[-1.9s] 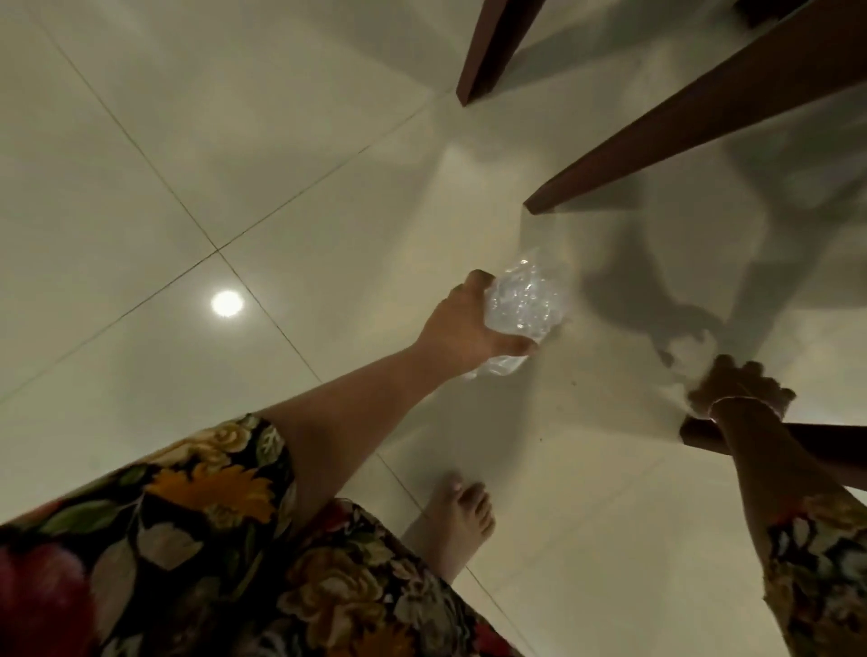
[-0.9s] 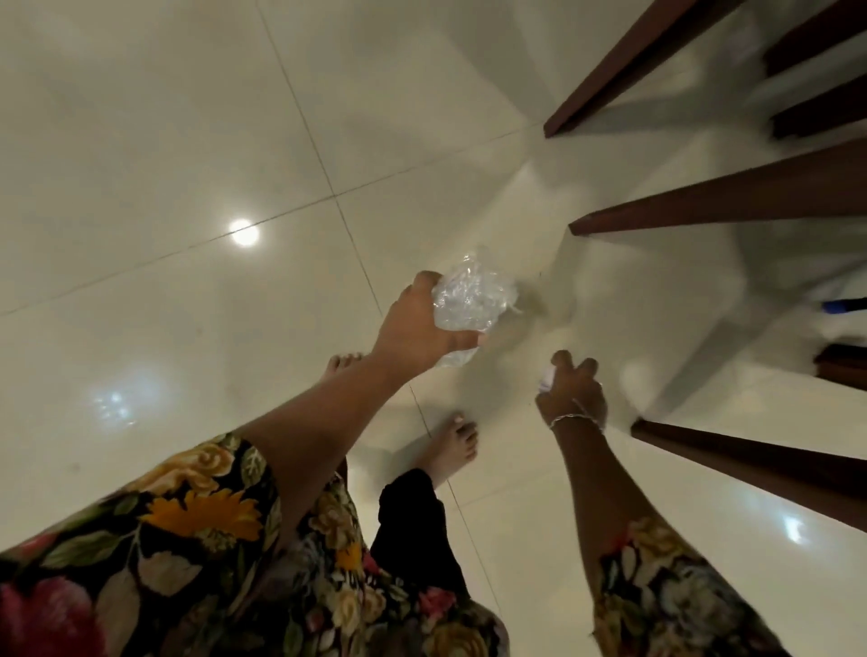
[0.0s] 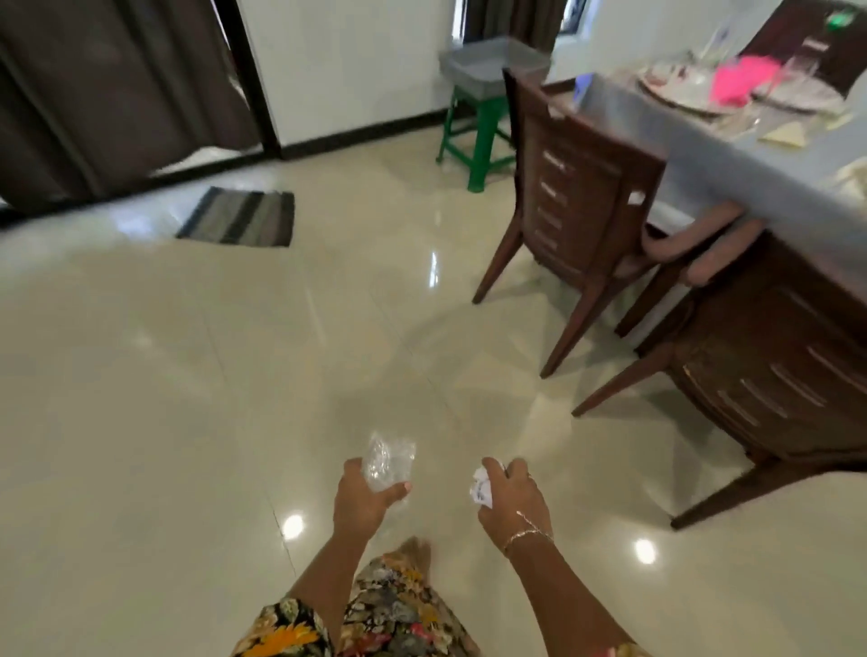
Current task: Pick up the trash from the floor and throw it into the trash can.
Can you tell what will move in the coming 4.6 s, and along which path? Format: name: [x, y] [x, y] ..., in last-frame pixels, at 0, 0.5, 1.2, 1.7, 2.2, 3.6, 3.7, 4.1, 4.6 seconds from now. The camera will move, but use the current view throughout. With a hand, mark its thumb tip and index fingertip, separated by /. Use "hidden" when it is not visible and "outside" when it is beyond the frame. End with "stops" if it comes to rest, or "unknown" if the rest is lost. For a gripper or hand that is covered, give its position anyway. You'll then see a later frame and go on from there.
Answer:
crumpled clear plastic bag: [389, 462] [238, 271] [272, 98] [361, 56] [474, 36] outside [617, 0] [610, 7] [608, 34]
crumpled white paper ball: [482, 486] [336, 296] [344, 120] [409, 72] [500, 52] [652, 4] [659, 2] [645, 10] [630, 29]
left hand: [413, 484]/[373, 462] [255, 289]/[223, 275] [282, 110]/[263, 101] [369, 60]/[355, 57] [476, 41]/[469, 39] outside/[609, 5] [624, 1]/[610, 7] [617, 8]/[605, 11] [614, 29]/[601, 41]
right hand: [487, 503]/[481, 461] [332, 304]/[339, 277] [339, 122]/[348, 106] [407, 72]/[414, 62] [496, 49]/[506, 47] [654, 2]/[656, 0] [660, 1]/outside [645, 9]/[646, 7] [629, 28]/[630, 29]

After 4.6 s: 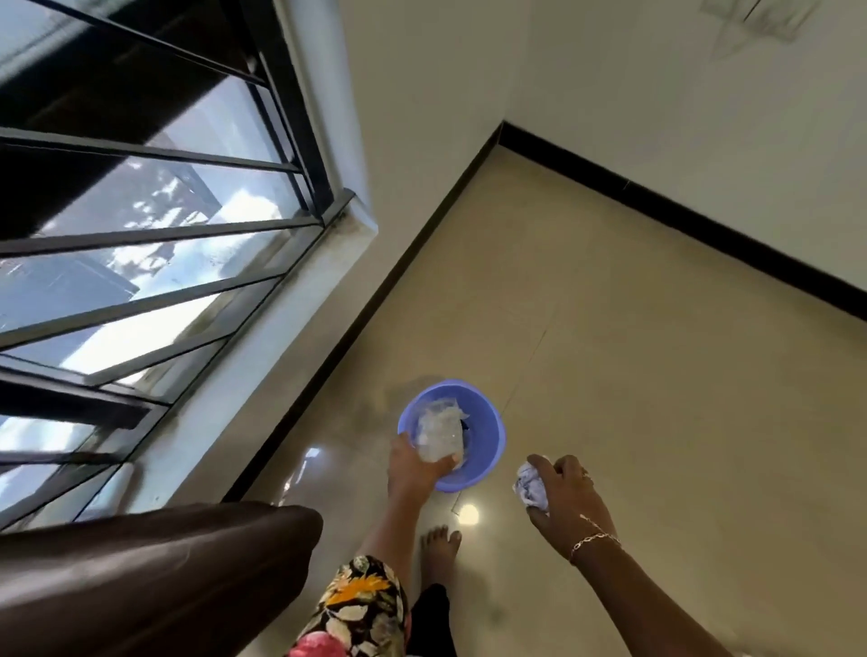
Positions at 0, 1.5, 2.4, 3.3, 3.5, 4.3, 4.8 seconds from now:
crumpled white paper ball: [531, 485] hidden hidden hidden hidden hidden [458, 457]
long clear plastic wrapper: hidden outside outside outside outside outside [632, 468]
left hand: [461, 460]/[427, 442] outside outside [838, 642]/[832, 629] [835, 635]/[831, 622] outside [683, 476]/[689, 503]
right hand: [528, 502]/[526, 455] outside outside [766, 652]/outside [776, 653]/outside outside [639, 446]/[617, 476]

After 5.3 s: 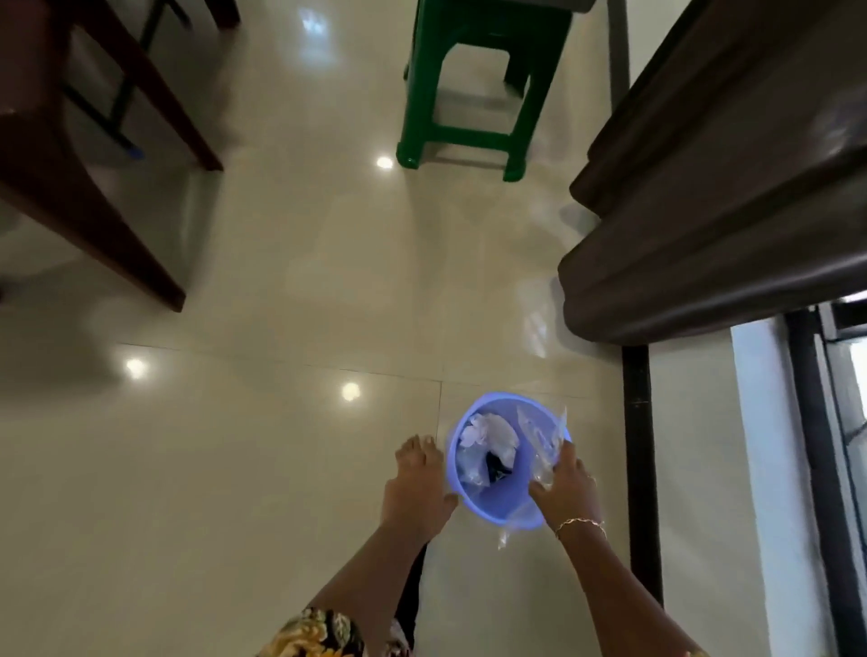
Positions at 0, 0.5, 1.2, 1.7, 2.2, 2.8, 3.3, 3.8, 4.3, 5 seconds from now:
long clear plastic wrapper: [542, 447] [506, 423] hidden hidden hidden hidden hidden hidden hidden hidden
left hand: [454, 490]/[438, 436] [467, 439]/[449, 416] outside unknown
right hand: [534, 486]/[557, 446] [540, 454]/[551, 423] outside/[164, 620] outside unknown

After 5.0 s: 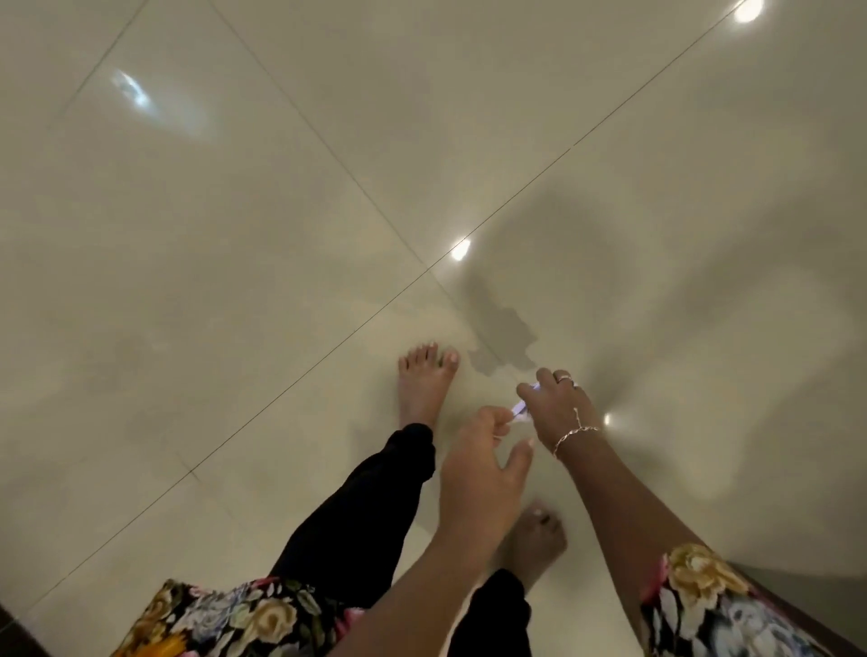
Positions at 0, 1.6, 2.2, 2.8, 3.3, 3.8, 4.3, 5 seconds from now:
crumpled white printed paper: [524, 404] hidden hidden outside outside hidden hidden hidden

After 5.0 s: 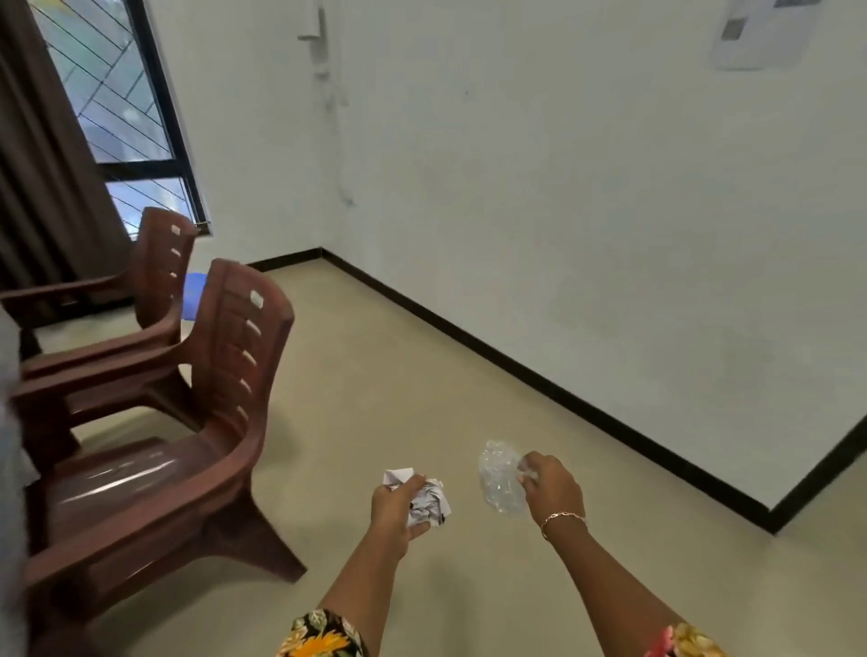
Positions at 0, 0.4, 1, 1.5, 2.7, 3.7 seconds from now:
crumpled white printed paper: [423, 499] [418, 369] [376, 283] [303, 255] [182, 213] [165, 238]
round wad of clear plastic: [503, 475] [473, 366] [412, 276] [333, 242] [210, 216] [175, 248]
left hand: [428, 479]/[423, 484] [420, 355]/[415, 361] [375, 273]/[370, 280] [300, 246]/[296, 254] [178, 209]/[178, 210] [164, 234]/[167, 241]
right hand: [526, 474]/[520, 466] [490, 361]/[487, 359] [419, 270]/[417, 271] [340, 237]/[338, 238] [213, 210]/[213, 211] [184, 243]/[186, 245]

